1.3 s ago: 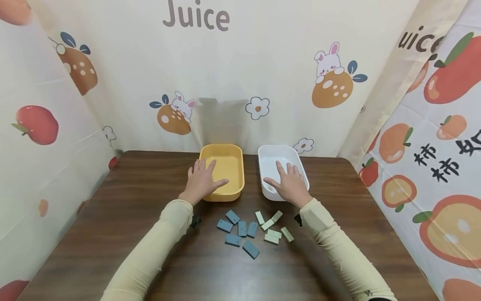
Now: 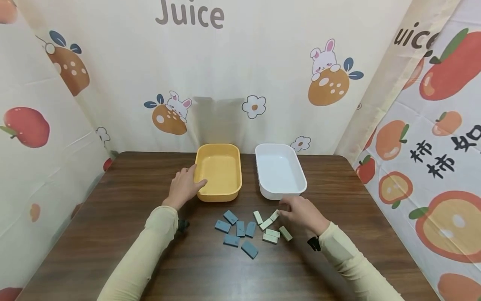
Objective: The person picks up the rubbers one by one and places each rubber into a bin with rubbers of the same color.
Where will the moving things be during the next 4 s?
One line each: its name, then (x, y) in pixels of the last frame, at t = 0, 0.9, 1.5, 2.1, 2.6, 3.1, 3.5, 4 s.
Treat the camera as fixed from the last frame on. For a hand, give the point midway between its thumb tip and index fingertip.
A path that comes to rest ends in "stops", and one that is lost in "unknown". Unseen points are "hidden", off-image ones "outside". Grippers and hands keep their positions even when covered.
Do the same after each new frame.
light green rubber: (286, 233) (284, 231) (284, 232) (285, 225) (285, 216) (284, 209) (283, 200) (286, 190)
right hand: (280, 211) (279, 235) (281, 234) (284, 229) (285, 219) (283, 212) (284, 202) (285, 191)

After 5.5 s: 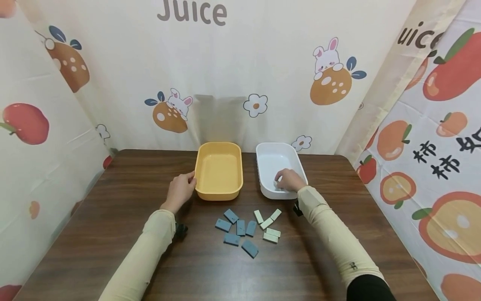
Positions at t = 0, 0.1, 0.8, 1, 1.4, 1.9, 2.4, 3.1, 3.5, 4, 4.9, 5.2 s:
left hand: (194, 175) (194, 175) (194, 175) (193, 175) (194, 175) (194, 175) (194, 175) (194, 175) (194, 175) (195, 176) (214, 193) (216, 198)
right hand: (278, 185) (277, 186) (277, 181) (280, 178) (287, 176) (295, 174) (303, 173) (307, 180) stops

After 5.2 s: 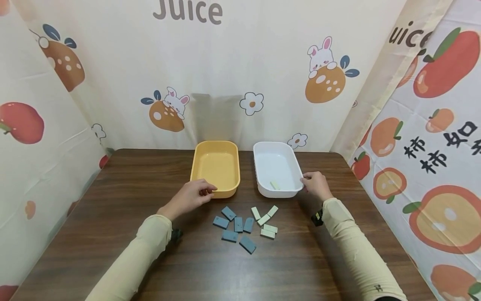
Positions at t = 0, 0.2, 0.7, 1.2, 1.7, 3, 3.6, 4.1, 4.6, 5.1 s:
blue rubber: (220, 222) (220, 222) (220, 222) (220, 222) (222, 224) (221, 222) (220, 216) (219, 206) (215, 192) (214, 183)
left hand: (214, 195) (216, 199) (221, 212) (223, 221) (223, 226) (222, 225) (222, 218) (220, 209) (217, 195) (214, 184)

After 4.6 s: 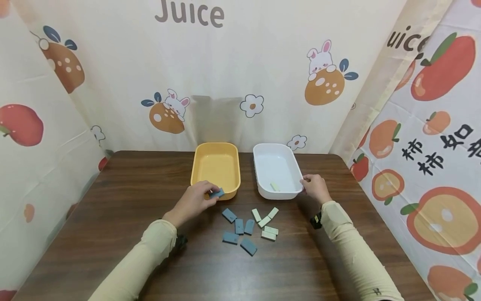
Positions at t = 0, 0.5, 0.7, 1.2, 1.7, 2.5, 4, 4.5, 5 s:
blue rubber: (216, 194) (215, 184) (214, 182) (213, 184) (213, 184) hidden (206, 185) stops
left hand: (218, 197) (215, 186) (216, 185) (214, 185) (213, 186) (208, 184) (206, 173) (196, 174) (191, 175)

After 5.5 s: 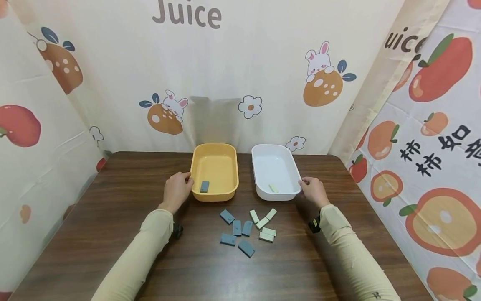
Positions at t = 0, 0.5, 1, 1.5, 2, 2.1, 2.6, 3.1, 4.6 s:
right hand: (301, 182) (304, 183) (305, 182) (299, 183) (288, 190) (286, 191) (278, 199) (272, 207) (269, 219)

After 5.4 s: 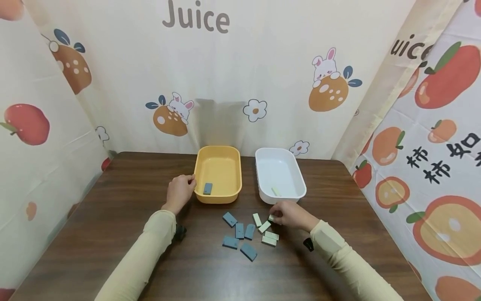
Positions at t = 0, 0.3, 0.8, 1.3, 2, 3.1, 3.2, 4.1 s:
light green rubber: (272, 217) (271, 215) (274, 207) (278, 198) (284, 187) (282, 190) stops
right hand: (273, 219) (272, 217) (273, 210) (277, 200) (283, 187) stops

